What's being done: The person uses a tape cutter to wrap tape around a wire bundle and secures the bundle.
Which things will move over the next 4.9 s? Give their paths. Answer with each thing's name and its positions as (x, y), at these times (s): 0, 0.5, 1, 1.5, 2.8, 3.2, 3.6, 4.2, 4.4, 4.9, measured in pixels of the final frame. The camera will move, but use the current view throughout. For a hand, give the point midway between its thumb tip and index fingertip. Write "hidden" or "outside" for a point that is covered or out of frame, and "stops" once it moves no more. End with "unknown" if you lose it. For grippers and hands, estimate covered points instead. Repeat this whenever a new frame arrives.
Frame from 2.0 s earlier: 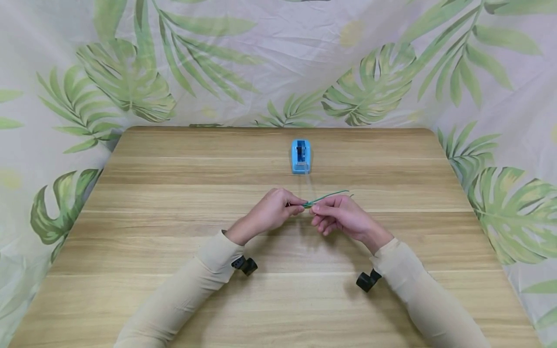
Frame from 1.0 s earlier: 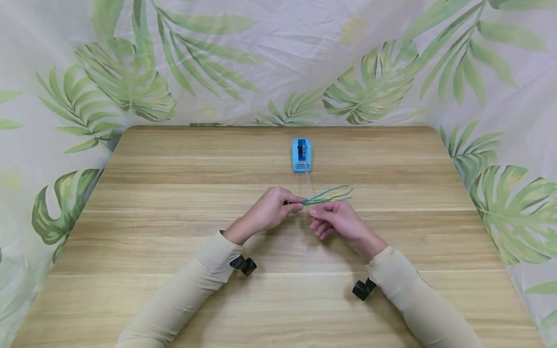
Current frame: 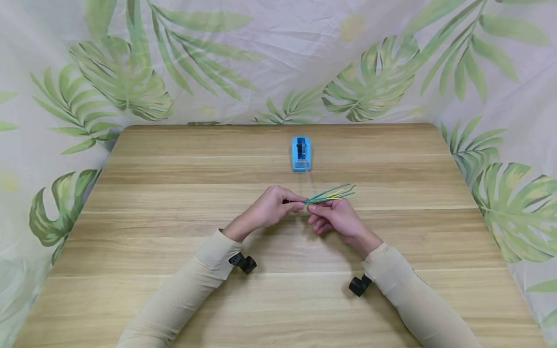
right hand: (297, 209) (296, 208) (294, 207) (295, 207) (301, 195) (301, 194) (301, 194) (301, 193) (301, 194) (299, 198)

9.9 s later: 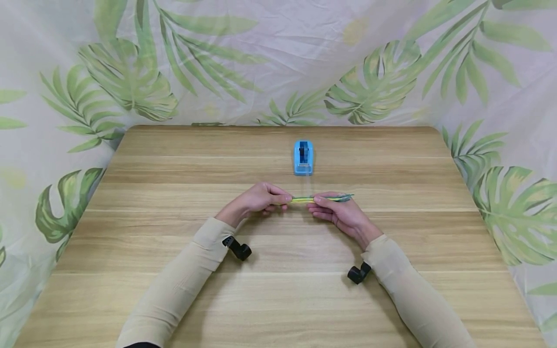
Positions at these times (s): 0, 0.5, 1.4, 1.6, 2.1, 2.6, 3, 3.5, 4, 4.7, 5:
left hand: (283, 200) (282, 200) (283, 200) (283, 200) (284, 197) (280, 188) (279, 189) (283, 192) (284, 192) (280, 191) (279, 193)
right hand: (303, 199) (303, 198) (303, 195) (304, 195) (305, 195) (305, 196) (306, 195) (306, 194) (306, 192) (320, 181) (310, 185)

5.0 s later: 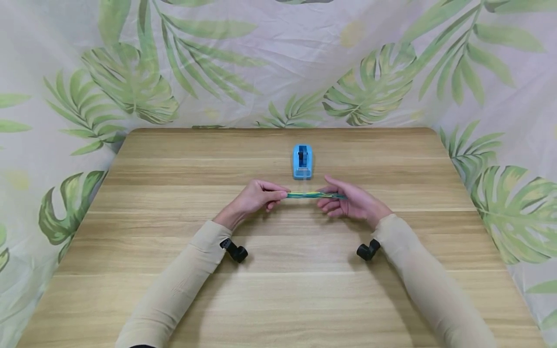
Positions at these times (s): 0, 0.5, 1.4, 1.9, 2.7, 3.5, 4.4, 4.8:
right hand: (309, 185) (303, 194) (303, 194) (303, 195) (303, 194) (303, 186) (302, 193) (303, 193)

